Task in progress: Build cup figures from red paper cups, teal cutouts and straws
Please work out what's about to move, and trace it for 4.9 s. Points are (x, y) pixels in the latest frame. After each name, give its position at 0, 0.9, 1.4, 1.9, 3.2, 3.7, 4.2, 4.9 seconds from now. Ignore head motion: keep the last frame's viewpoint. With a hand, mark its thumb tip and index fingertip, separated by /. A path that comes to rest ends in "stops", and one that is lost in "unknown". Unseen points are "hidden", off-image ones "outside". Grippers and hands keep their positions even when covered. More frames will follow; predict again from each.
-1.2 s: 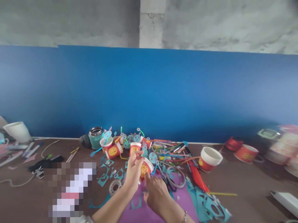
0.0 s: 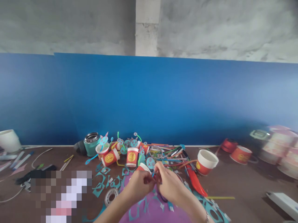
small round teal cutout: (153, 174) (150, 170) stops
left hand: (152, 183)/(154, 189) (150, 164)/(147, 171) (150, 165)/(147, 172) (149, 165)/(145, 170) (148, 166)/(147, 171) (151, 167)/(148, 174) (152, 166)/(149, 174) (148, 172)/(149, 174)
right hand: (163, 183)/(156, 174) (152, 170)/(155, 174) (153, 169)/(154, 174) (151, 168)/(149, 169) (152, 169)/(151, 176) (152, 170)/(153, 178) (153, 171)/(154, 178) (155, 174)/(151, 173)

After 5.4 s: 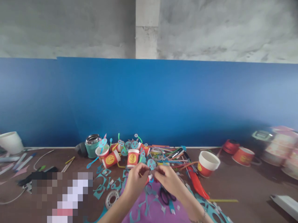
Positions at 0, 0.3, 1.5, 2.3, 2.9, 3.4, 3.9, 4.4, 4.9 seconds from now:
red paper cup figure with teal cat face and straw arms: (147, 179) (147, 179) (144, 177) (147, 184) (147, 184) (148, 185) (148, 185) (144, 180) (145, 171)
small round teal cutout: (151, 172) (152, 172) (161, 165) (162, 170) (162, 170) (162, 169) (163, 169) (158, 164) (155, 154)
left hand: (148, 172)/(149, 173) (148, 171)/(148, 172) (141, 184)/(139, 165) (147, 190)/(142, 169) (147, 192)/(142, 169) (147, 193)/(142, 170) (148, 192)/(142, 169) (144, 184)/(136, 164) (148, 176)/(138, 163)
right hand: (155, 173)/(156, 180) (155, 173)/(154, 177) (162, 165)/(164, 169) (162, 163)/(165, 165) (162, 162)/(164, 165) (160, 162)/(162, 160) (160, 163)/(163, 158) (160, 160)/(162, 154) (154, 164)/(153, 166)

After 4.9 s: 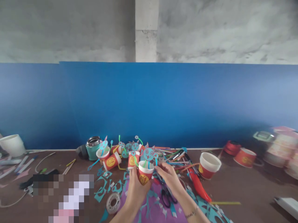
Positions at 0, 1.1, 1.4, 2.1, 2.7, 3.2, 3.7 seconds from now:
red paper cup figure with teal cat face and straw arms: (145, 173) (151, 189) (151, 192) (150, 195) (148, 199) (149, 200) (150, 198)
small round teal cutout: (156, 155) (154, 166) stops
left hand: (149, 178)/(139, 165) (140, 166)/(141, 173) (144, 168)/(143, 177) (145, 169)/(144, 173) (144, 169)/(143, 173) (143, 171)/(141, 174) (142, 170)/(142, 169)
right hand: (154, 166)/(153, 168) (154, 167)/(158, 176) (154, 166)/(152, 167) (154, 166)/(153, 167) (153, 167)/(151, 169) (152, 170)/(151, 170) (155, 169)/(154, 164)

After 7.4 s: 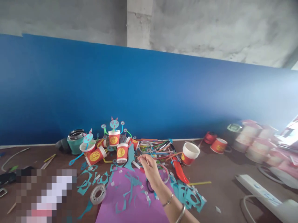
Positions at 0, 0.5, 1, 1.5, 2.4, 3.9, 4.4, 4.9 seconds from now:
plain red paper cup with yellow emblem: (190, 152) (190, 152) (191, 148) (192, 143) (134, 182) (119, 177) (120, 179) (115, 178)
black-handled scissors: (150, 185) (150, 185) (150, 185) (150, 185) hidden (151, 177) (148, 168) (146, 181)

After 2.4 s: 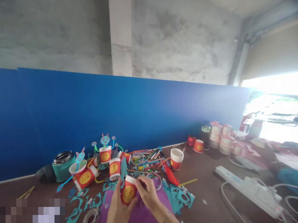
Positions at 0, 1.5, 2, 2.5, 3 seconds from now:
plain red paper cup with yellow emblem: (130, 190) (116, 187) (117, 189) (113, 188) hidden
black-handled scissors: hidden (146, 187) (142, 177) (142, 190) (144, 190)
left hand: (130, 194)/(121, 180) (125, 187)/(119, 184) (119, 187)/(114, 179) (118, 184)/(116, 179) unknown
right hand: (136, 180)/(136, 188) (145, 177)/(145, 178) (144, 174)/(144, 174) (141, 188)/(136, 171) (140, 187)/(136, 172)

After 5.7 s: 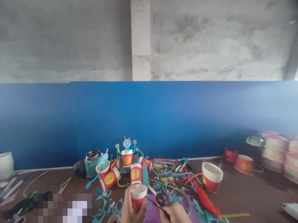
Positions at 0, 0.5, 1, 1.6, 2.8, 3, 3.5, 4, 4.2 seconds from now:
left hand: (144, 197)/(136, 188) (141, 199)/(142, 196) (142, 201)/(143, 199) (140, 199)/(143, 198) (139, 197)/(141, 201) stops

